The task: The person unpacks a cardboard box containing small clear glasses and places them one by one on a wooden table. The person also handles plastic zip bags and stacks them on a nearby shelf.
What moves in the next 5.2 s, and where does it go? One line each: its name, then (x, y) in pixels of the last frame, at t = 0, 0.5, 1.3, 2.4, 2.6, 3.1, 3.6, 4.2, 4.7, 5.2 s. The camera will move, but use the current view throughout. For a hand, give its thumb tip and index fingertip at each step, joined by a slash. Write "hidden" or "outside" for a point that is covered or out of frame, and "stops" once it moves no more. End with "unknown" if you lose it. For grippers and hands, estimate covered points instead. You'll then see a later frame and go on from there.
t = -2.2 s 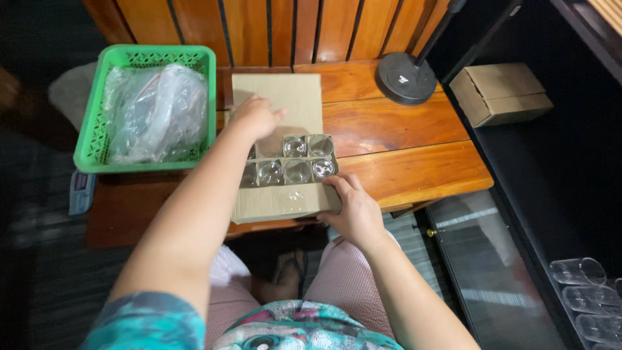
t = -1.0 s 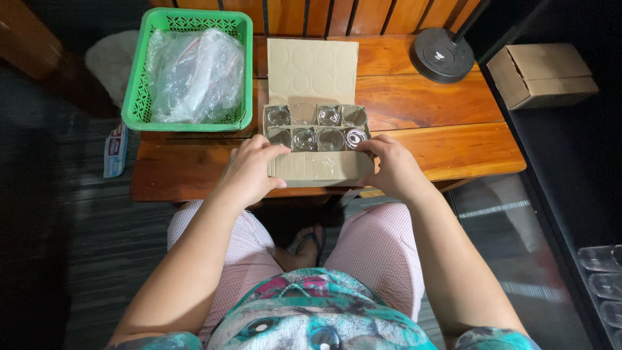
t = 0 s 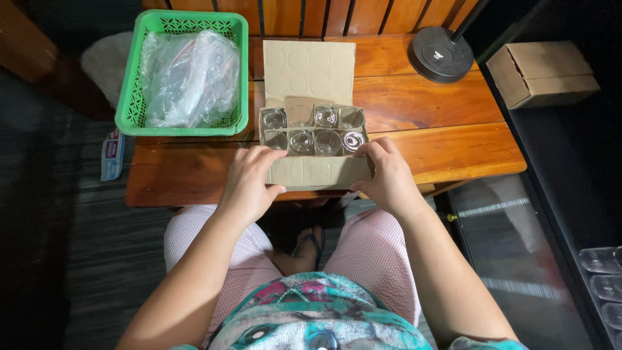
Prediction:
cardboard box with dividers: (312, 134) (314, 135) (313, 151) (310, 149) (309, 149) (310, 149) (309, 142) stops
small clear glass: hidden hidden (358, 169) (356, 168) (356, 169) (356, 168) (356, 164) (392, 144) (460, 132) (482, 101)
left hand: (280, 190)/(284, 155) (279, 197)/(269, 178) (278, 273)/(289, 252) (344, 176)/(341, 166) (347, 179)/(344, 163) (345, 176)/(344, 160) (350, 179)/(346, 157) (392, 160)/(388, 127) (457, 147)/(456, 119) (480, 115)/(470, 97)
right hand: (354, 192)/(359, 156) (374, 195)/(392, 176) (346, 246)/(344, 234) (366, 185)/(367, 159) (364, 186)/(367, 157) (368, 182)/(363, 157) (362, 184)/(364, 154) (389, 170)/(404, 131) (441, 145)/(473, 122) (471, 113)/(498, 96)

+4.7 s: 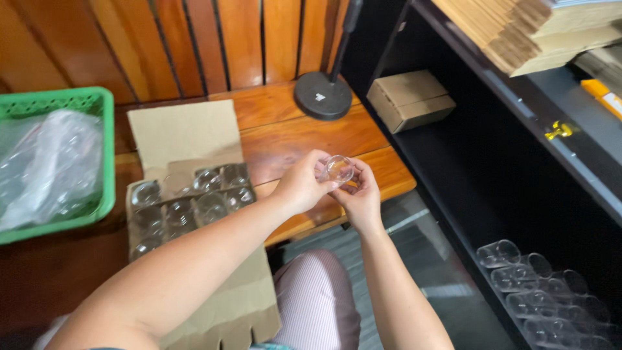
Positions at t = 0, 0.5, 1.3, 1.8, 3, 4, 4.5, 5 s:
small clear glass: (338, 170) (361, 134) (363, 112) stops
left hand: (337, 186)/(332, 159) (362, 147)/(352, 132) (362, 130)/(356, 115) (356, 136)/(346, 124) (208, 246)/(201, 221) (213, 242)/(202, 223) stops
right hand: (323, 187)/(347, 159) (354, 147)/(373, 128) (356, 120)/(374, 109) (362, 125)/(383, 117) (215, 250)/(217, 218) stops

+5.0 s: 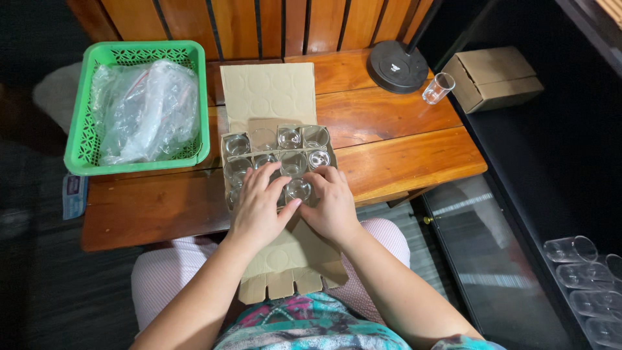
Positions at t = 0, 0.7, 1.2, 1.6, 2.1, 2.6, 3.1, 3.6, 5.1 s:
small clear glass: (297, 191) (341, 175) (388, 165) (397, 148) (424, 107) (422, 89) stops
left hand: (300, 200)/(288, 180) (322, 173)/(314, 158) (376, 159)/(369, 163) (405, 161)/(385, 138) (424, 120)/(416, 99) (426, 102)/(415, 85) (425, 108)/(414, 100) (417, 118)/(406, 109) (255, 204)/(257, 180)
right hand: (300, 205)/(305, 178) (328, 193)/(351, 162) (372, 183)/(406, 161) (390, 165)/(416, 149) (410, 122)/(429, 107) (418, 99)/(432, 92) (418, 102)/(430, 97) (419, 110)/(426, 110) (282, 206)/(280, 180)

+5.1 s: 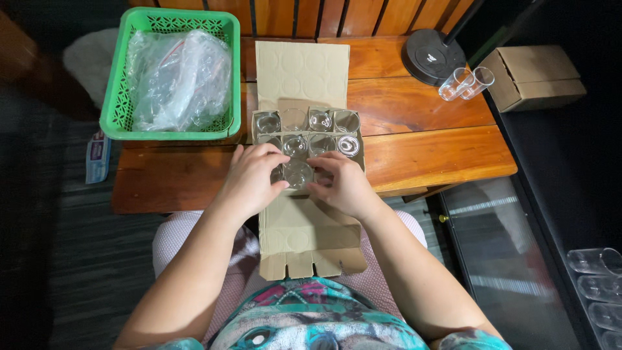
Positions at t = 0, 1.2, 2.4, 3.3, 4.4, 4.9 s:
small clear glass: (297, 174) (297, 172) (324, 158) (438, 111) (438, 82) (438, 80)
left hand: (283, 185)/(287, 161) (287, 185)/(286, 162) (320, 174)/(313, 143) (435, 127)/(432, 99) (440, 94)/(430, 75) (444, 95)/(430, 81)
right hand: (311, 189)/(310, 163) (302, 185)/(313, 164) (318, 176)/(336, 147) (430, 125)/(458, 105) (435, 91)/(452, 85) (438, 97)/(444, 97)

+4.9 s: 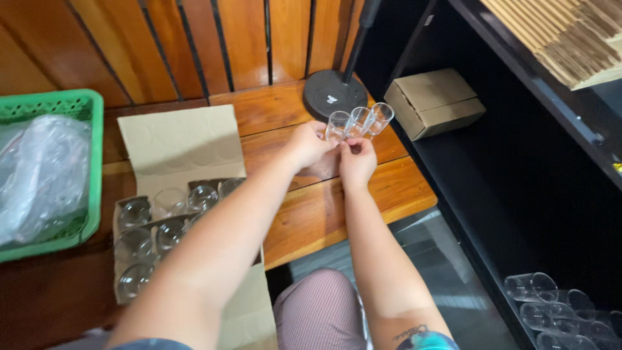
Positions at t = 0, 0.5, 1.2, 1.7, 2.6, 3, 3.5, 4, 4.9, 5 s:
small clear glass: (243, 219) (243, 219) (238, 221) (238, 220) (237, 222) (237, 222) (239, 222) (238, 223) (260, 225) (262, 220)
left hand: (344, 142)/(331, 128) (244, 188)/(242, 169) (215, 246)/(211, 226) (219, 243)/(214, 219) (220, 246)/(212, 220) (221, 246)/(213, 220) (221, 245)/(215, 221) (218, 233)/(219, 220) (249, 238)/(255, 229) (259, 237)/(250, 217)
right hand: (343, 142)/(348, 142) (283, 187)/(290, 180) (229, 245)/(240, 215) (228, 245)/(239, 213) (229, 247)/(240, 213) (230, 247)/(242, 213) (230, 246)/(245, 214) (218, 248)/(238, 219) (242, 254)/(272, 217) (246, 251)/(274, 217)

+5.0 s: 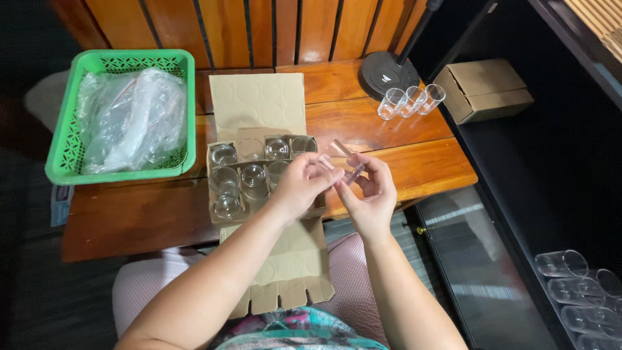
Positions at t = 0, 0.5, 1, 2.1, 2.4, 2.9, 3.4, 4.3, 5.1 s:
small clear glass: (341, 162) (357, 142) (371, 110) (376, 98) (376, 98) (370, 101) stops
left hand: (342, 173)/(328, 160) (362, 155)/(352, 132) (374, 121)/(362, 103) (379, 108)/(365, 94) (379, 111)/(365, 95) (320, 124)/(312, 109) (267, 180)/(263, 164) (275, 186)/(267, 163) (275, 190)/(267, 164)
right hand: (331, 182)/(357, 156) (352, 157)/(374, 144) (366, 123)/(381, 108) (376, 109)/(380, 112) (377, 110)/(378, 113) (377, 120)/(381, 120) (323, 152)/(329, 149) (281, 189)/(289, 161) (282, 191)/(289, 162)

